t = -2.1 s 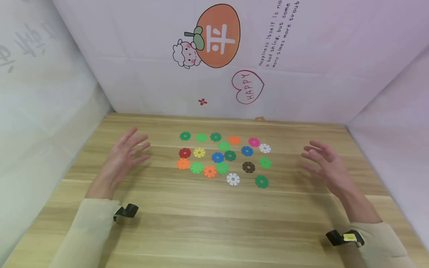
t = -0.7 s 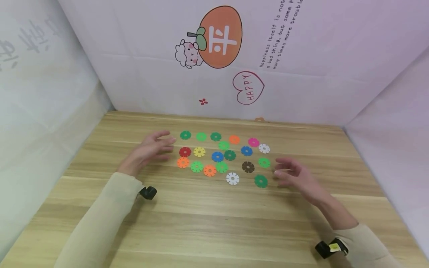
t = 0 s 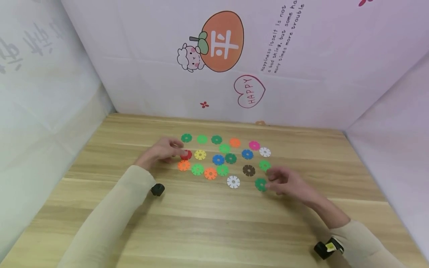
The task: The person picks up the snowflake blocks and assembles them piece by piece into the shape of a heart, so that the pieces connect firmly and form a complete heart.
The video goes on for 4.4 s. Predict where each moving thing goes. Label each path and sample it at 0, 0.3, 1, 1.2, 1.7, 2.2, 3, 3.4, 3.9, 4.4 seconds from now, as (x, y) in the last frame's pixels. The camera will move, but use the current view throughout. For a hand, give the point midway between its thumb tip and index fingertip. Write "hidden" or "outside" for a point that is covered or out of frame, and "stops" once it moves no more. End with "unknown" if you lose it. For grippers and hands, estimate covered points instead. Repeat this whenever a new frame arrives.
red snowflake block: (186, 155) (186, 155) (187, 154) (186, 153) (184, 153) (181, 152) (204, 144) (218, 150) (227, 151) (230, 152)
dark green snowflake block: (261, 185) (261, 185) (263, 186) (263, 185) (264, 186) (264, 184) (253, 165) (245, 159) (242, 159) (239, 159)
left hand: (189, 150) (191, 153) (190, 154) (189, 154) (188, 152) (184, 152) (206, 146) (219, 151) (227, 153) (229, 154)
right hand: (271, 180) (268, 183) (266, 188) (266, 187) (267, 186) (270, 182) (261, 168) (253, 163) (248, 165) (245, 166)

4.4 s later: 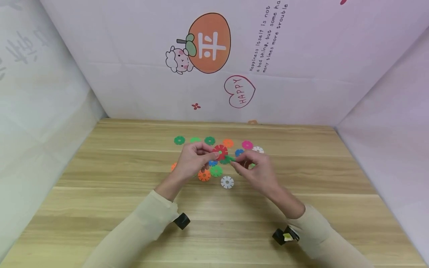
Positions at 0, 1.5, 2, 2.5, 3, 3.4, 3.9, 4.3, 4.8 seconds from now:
red snowflake block: (221, 153) (219, 153) (225, 144) (225, 144) (221, 142) (214, 144) stops
dark green snowflake block: (231, 159) (227, 156) (231, 151) (229, 153) (224, 153) (216, 153) stops
left hand: (221, 155) (221, 156) (225, 160) (230, 158) (225, 156) (217, 157) stops
right hand: (237, 165) (233, 162) (239, 156) (237, 156) (235, 158) (247, 160) (248, 169) stops

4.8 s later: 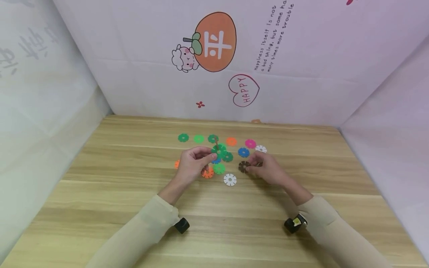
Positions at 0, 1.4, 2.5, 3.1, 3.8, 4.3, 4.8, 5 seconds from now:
brown snowflake block: (245, 167) (237, 147) (233, 144) (232, 145) (233, 143) (232, 145) (228, 144) (225, 143)
right hand: (252, 167) (244, 144) (240, 143) (239, 145) (239, 144) (238, 145) (240, 149) (238, 160)

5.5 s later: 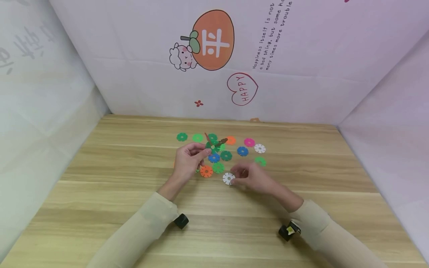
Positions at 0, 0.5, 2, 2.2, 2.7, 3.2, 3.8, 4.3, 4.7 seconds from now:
white snowflake block: (229, 178) (229, 180) (241, 142) (240, 140) (236, 140) (235, 139) (234, 140) (233, 141) (231, 143)
right hand: (235, 178) (234, 181) (249, 138) (249, 136) (244, 137) (244, 138) (244, 139) (241, 140) (240, 142)

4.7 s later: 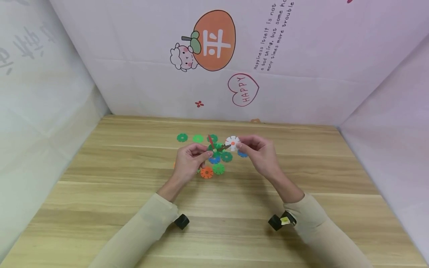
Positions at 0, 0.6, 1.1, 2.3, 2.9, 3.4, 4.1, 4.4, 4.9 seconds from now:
red snowflake block: (210, 141) (209, 139) (218, 158) (210, 169) (208, 172) (210, 171) (216, 173) (217, 173) (213, 175)
dark green snowflake block: (214, 150) (215, 148) (227, 162) (221, 168) (219, 170) (221, 171) (228, 174) (228, 174) (224, 176)
brown snowflake block: (225, 147) (225, 143) (230, 153) (219, 158) (217, 161) (220, 162) (227, 164) (227, 164) (224, 167)
white snowflake block: (233, 144) (232, 139) (232, 144) (218, 149) (216, 151) (219, 151) (226, 153) stops
light green snowflake block: (259, 163) (259, 163) (259, 163) (259, 163) (261, 163) (257, 163) (242, 154) (241, 154) (238, 157)
left hand: (215, 153) (215, 151) (208, 147) (218, 151) (216, 153) (220, 153) (226, 155) stops
right hand: (241, 143) (240, 139) (243, 143) (253, 151) (266, 164) (263, 166) (249, 158) (248, 158) (244, 162)

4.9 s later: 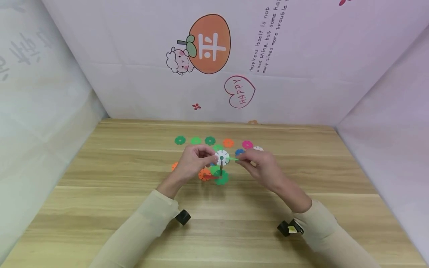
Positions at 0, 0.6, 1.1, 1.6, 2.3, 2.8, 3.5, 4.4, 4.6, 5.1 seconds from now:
red snowflake block: (210, 177) (208, 177) (207, 176) (203, 174) (198, 170) stops
dark green snowflake block: (221, 178) (219, 179) (218, 176) (214, 175) (208, 173) (208, 171) (208, 170) (210, 174) stops
brown snowflake block: (221, 168) (220, 169) (220, 167) (215, 166) stops
white snowflake block: (222, 158) (221, 158) (222, 157) (216, 157) stops
light green snowflake block: (234, 159) (232, 160) (231, 159) (226, 159) stops
white snowflake block: (258, 148) (258, 148) (258, 148) (258, 148) (258, 153) (251, 161) (235, 163) stops
right hand: (241, 164) (238, 165) (238, 163) (256, 155) (263, 153) (254, 165) (242, 168) stops

